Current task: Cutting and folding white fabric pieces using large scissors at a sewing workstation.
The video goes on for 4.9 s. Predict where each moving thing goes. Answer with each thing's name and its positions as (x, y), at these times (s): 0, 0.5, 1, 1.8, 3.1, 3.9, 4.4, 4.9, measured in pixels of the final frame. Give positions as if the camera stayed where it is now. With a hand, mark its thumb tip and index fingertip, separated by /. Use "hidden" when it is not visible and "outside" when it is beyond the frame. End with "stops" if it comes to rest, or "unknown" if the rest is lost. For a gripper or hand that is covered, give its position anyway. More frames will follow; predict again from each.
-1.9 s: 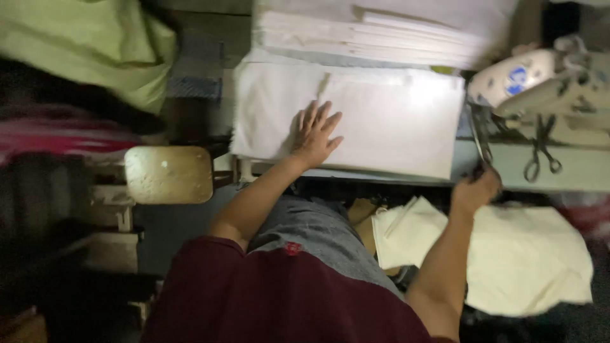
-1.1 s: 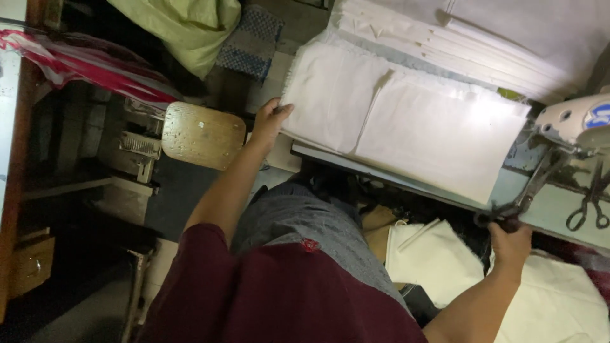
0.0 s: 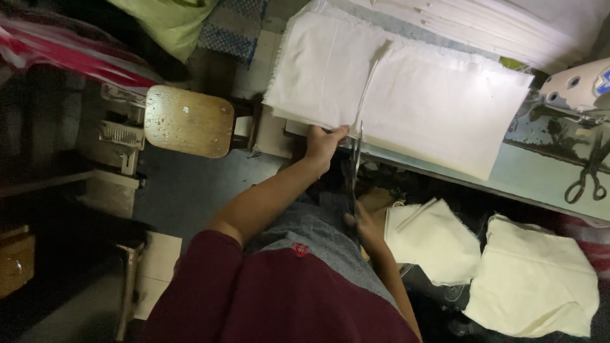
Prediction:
large tailor's scissors: (355, 176) (342, 163) (346, 139) (351, 100) (527, 177) (567, 171) (567, 171) (541, 161)
folded white fabric stack: (419, 105) (418, 105) (421, 101) (437, 92) (437, 92) (458, 103) (434, 95) (362, 92)
small white fabric offcut: (319, 69) (318, 70) (317, 69) (317, 58) (310, 24) (562, 259) (500, 264) (484, 263)
left hand: (348, 129)/(332, 121) (346, 136)/(329, 126) (343, 132)/(330, 124) (338, 120)/(326, 114) (315, 73)/(320, 53) (447, 170)/(460, 164) (392, 156)/(416, 136) (348, 138)/(343, 126)
right hand: (344, 214)/(349, 196) (323, 194)/(328, 194) (334, 166)/(340, 175) (349, 102)/(350, 121) (513, 182)/(506, 186) (527, 288)/(555, 275) (470, 225)/(480, 221) (501, 164)/(516, 169)

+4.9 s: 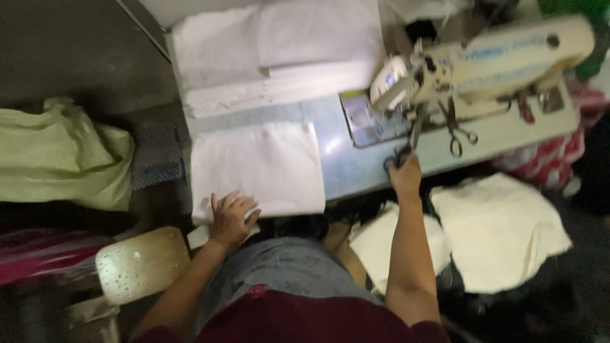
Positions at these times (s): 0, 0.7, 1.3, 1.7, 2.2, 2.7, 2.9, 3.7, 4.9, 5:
large tailor's scissors: (408, 148) (393, 181) (357, 210) (359, 203) (360, 209) (361, 214) (361, 219) (341, 240) (336, 208) (337, 207)
left hand: (262, 213)/(256, 205) (313, 147)/(316, 130) (292, 174)/(300, 168) (303, 207)/(304, 193) (311, 195)/(312, 183) (311, 192)/(312, 187) (311, 187)/(309, 186) (313, 188)/(310, 189) (312, 194)/(313, 191) (311, 196)/(311, 185)
right hand: (392, 162)/(404, 159) (371, 202)/(386, 205) (342, 225)/(348, 232) (343, 219)/(348, 224) (347, 223)/(353, 229) (346, 231)/(351, 236) (351, 231)/(355, 240) (355, 268)/(336, 257) (348, 222)/(345, 233) (349, 225)/(344, 232)

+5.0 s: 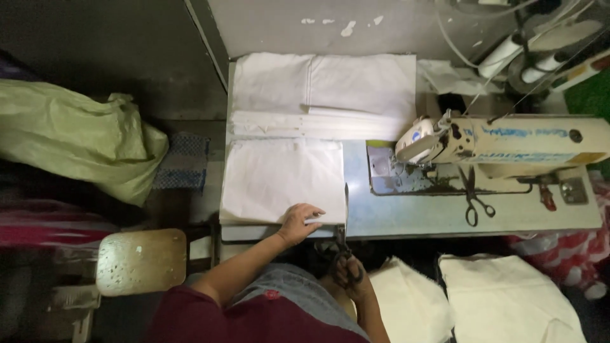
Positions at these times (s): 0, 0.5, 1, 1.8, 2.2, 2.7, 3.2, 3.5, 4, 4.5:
large tailor's scissors: (344, 238) (345, 221) (345, 206) (358, 240) (340, 273) (347, 271) (336, 266) (344, 269) (341, 277) (340, 270)
left hand: (321, 224)/(323, 214) (312, 210)/(318, 204) (308, 215)/(317, 204) (317, 217)/(316, 211) (316, 213)/(316, 210) (317, 215)/(317, 211) (316, 212)/(317, 209) (316, 212)/(316, 208) (318, 221)/(322, 208) (318, 214)/(321, 210)
right hand: (352, 260)/(345, 267) (352, 241)/(350, 248) (350, 211)/(343, 226) (372, 261)/(342, 271) (349, 302)/(333, 295) (359, 301)/(341, 300) (353, 298)/(329, 288) (352, 300)/(335, 287) (352, 307)/(338, 296) (352, 309)/(335, 289)

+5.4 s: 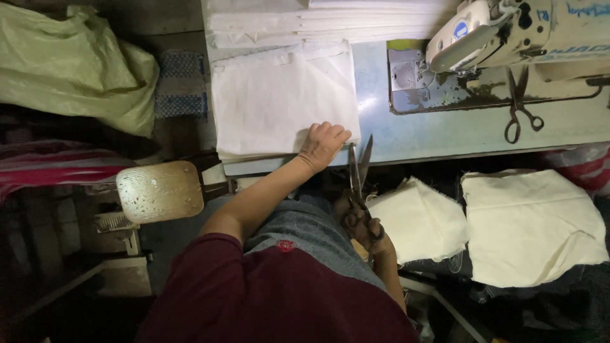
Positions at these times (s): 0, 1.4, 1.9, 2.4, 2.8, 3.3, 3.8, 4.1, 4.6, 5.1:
large tailor's scissors: (357, 192) (359, 145) (359, 126) (414, 143) (427, 116) (422, 117) stops
folded white fabric stack: (285, 100) (289, 111) stops
white fabric sheet: hidden (295, 109) (293, 107) (289, 111) (293, 113) (290, 116) (284, 110) (282, 166) (293, 158) (289, 123)
left hand: (339, 140)/(349, 133) (323, 145)/(322, 141) (301, 141)/(303, 134) (321, 119)/(326, 113) (291, 89)/(289, 87) (288, 87)/(289, 86) (245, 100)/(248, 103) (238, 194)/(247, 192) (269, 166)/(271, 166) (272, 85)/(272, 84)
right hand: (365, 231)/(340, 212) (374, 166)/(348, 175) (368, 140)/(350, 154) (392, 161)/(398, 161) (390, 128)/(399, 120) (353, 101)/(353, 93) (344, 108)/(344, 98) (320, 204)/(313, 196) (317, 174)/(321, 170) (350, 90)/(352, 81)

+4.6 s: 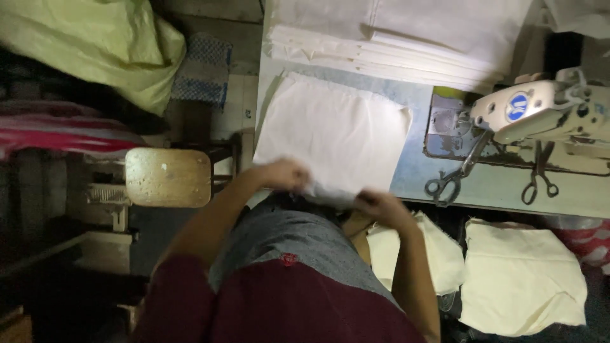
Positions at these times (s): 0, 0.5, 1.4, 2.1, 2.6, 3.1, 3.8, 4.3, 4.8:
white fabric sheet: (331, 186) (329, 148) (327, 149) (333, 150) (333, 149) (335, 148) (339, 144) stops
left hand: (306, 189)/(306, 188) (319, 109)/(321, 107) (311, 106)/(317, 103) (355, 105)/(352, 100) (355, 103)/(354, 102) (357, 99)/(358, 91) (368, 97)/(370, 95) (383, 109)/(393, 99) (405, 109)/(405, 113)
right hand: (352, 207)/(355, 202) (393, 129)/(397, 121) (390, 145)/(395, 143) (378, 152)/(381, 147) (378, 151)/(382, 146) (379, 149)/(382, 146) (400, 136)/(402, 134) (368, 159)/(369, 155) (405, 130)/(412, 133)

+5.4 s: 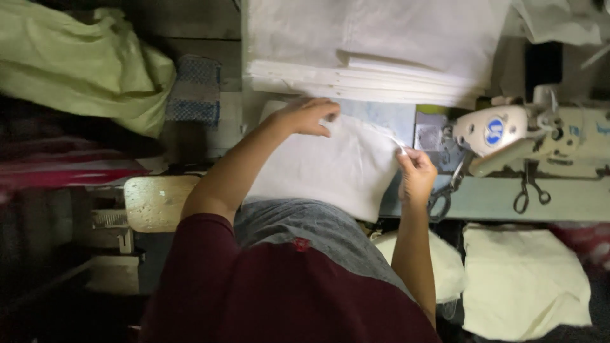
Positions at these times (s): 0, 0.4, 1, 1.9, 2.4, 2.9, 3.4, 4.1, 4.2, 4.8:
white fabric sheet: (324, 167) (318, 165) (312, 179) (288, 296) (320, 186) (307, 174) (320, 167) (321, 170) (321, 170) (326, 168)
left hand: (328, 136)/(334, 121) (276, 131)/(276, 115) (253, 159)/(247, 135) (197, 334)/(208, 304) (259, 156)/(257, 142) (295, 113)/(298, 103) (364, 127)/(363, 127) (365, 126)/(365, 128) (365, 127)/(365, 128) (367, 142)/(372, 144)
right hand: (399, 150)/(405, 151) (404, 152)/(410, 154) (408, 172)/(415, 166) (466, 331)/(467, 334) (414, 167)/(415, 167) (357, 192)/(357, 183) (363, 185)/(365, 185) (360, 184)/(364, 187) (361, 185)/(362, 187) (383, 166)/(386, 165)

